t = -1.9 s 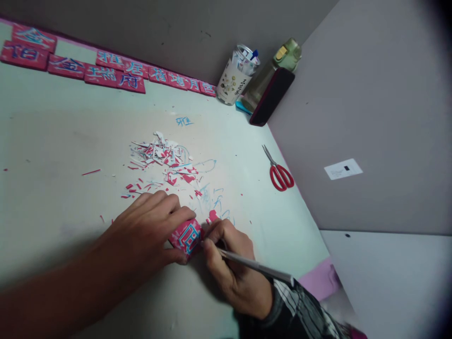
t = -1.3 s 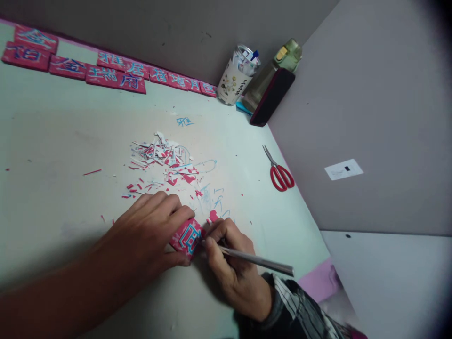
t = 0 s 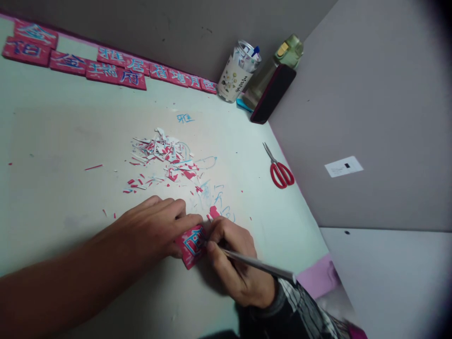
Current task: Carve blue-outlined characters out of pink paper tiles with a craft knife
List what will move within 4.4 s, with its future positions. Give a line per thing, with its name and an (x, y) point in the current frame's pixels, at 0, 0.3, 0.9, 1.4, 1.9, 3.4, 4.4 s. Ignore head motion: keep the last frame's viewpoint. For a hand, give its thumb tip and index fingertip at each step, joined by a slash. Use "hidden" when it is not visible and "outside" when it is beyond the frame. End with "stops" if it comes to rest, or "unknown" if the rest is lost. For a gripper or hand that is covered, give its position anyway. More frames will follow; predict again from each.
silver craft knife: (247, 261) (247, 258) (248, 261) (249, 271) (249, 271) (248, 275) (247, 288)
left hand: (180, 239)/(190, 232) (187, 246)/(191, 230) (184, 250)/(190, 230) (185, 250)/(186, 235) (186, 249)/(209, 223) (188, 247)/(209, 219) (184, 240)/(203, 215)
right hand: (209, 244)/(215, 256) (209, 244)/(217, 256) (209, 244)/(215, 259) (209, 249)/(215, 262) (209, 249)/(214, 259) (204, 255)/(211, 265) (204, 257)/(211, 269)

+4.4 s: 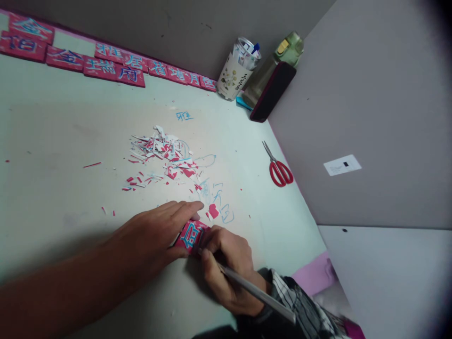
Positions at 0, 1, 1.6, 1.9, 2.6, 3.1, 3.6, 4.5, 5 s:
pink tile with blue-outlined character: (193, 236) (199, 225) (201, 220) (203, 220) (205, 225) (205, 223) (203, 225) (203, 226) (206, 220)
silver craft knife: (246, 283) (257, 271) (272, 262) (244, 241) (245, 250) (246, 248) (244, 246) (244, 243) (245, 241)
left hand: (184, 237)/(202, 212) (192, 234)/(195, 194) (195, 229)/(193, 191) (197, 225)/(200, 194) (195, 225)/(187, 206) (192, 224)/(186, 209) (182, 230)/(194, 225) (182, 222)/(192, 198) (187, 219)/(193, 198)
right hand: (203, 254)/(210, 265) (221, 245)/(223, 259) (247, 231)/(243, 217) (201, 236)/(224, 222) (201, 243)/(223, 232) (203, 240)/(223, 229) (205, 238)/(222, 230) (204, 239)/(223, 229) (207, 232)/(227, 228)

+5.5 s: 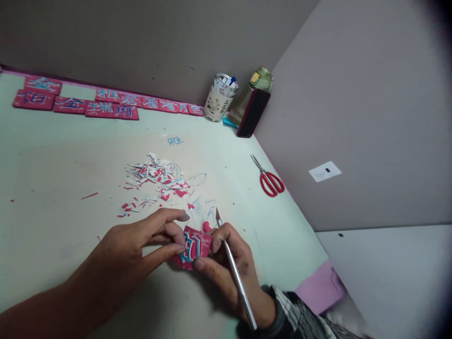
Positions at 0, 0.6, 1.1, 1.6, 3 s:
pink tile with blue-outlined character: (194, 248) (196, 243) (200, 263) (188, 284) (197, 268)
silver craft knife: (234, 268) (233, 271) (233, 281) (233, 298) (243, 274)
left hand: (182, 242)/(185, 225) (179, 240)/(193, 224) (174, 268)/(197, 230) (174, 286)/(180, 241) (167, 299)/(169, 266)
right hand: (194, 263)/(216, 256) (194, 256)/(215, 254) (191, 286)/(216, 268) (185, 320)/(211, 286) (206, 279)/(220, 260)

